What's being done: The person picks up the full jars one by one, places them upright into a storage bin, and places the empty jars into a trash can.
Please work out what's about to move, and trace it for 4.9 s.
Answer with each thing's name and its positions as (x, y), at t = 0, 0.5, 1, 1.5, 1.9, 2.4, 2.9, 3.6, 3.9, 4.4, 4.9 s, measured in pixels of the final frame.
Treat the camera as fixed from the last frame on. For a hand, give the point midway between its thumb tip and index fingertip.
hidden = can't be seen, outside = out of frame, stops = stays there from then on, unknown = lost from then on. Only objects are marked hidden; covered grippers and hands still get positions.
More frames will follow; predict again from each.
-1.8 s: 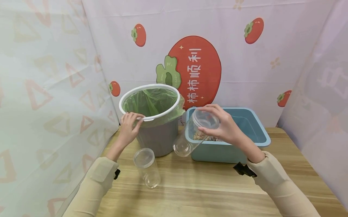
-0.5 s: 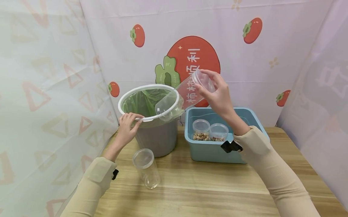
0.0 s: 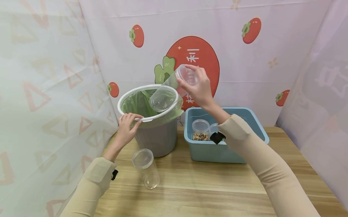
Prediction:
empty clear plastic jar with lid: (173, 89) (166, 96) (162, 101) (152, 112) (152, 112) hidden hidden hidden hidden hidden hidden
right hand: (181, 72) (169, 80) (163, 90) (162, 101) (163, 110) (162, 122) (159, 136) (153, 153) (150, 158) (146, 162) (143, 164)

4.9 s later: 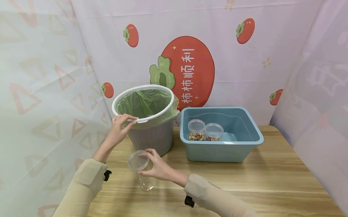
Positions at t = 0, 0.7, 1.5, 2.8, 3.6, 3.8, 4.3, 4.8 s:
empty clear plastic jar with lid: (143, 171) (143, 170) (148, 169) (161, 149) (173, 133) (176, 129) (181, 120) (184, 107)
right hand: (138, 166) (137, 166) (144, 163) (161, 141) (177, 124) (183, 117) (191, 105) (200, 90)

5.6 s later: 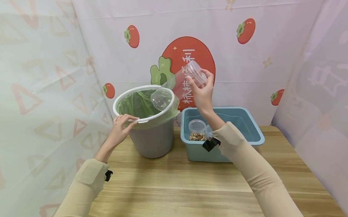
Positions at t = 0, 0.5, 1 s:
empty clear plastic jar with lid: (178, 86) (169, 90) (164, 97)
right hand: (194, 73) (181, 77) (172, 86)

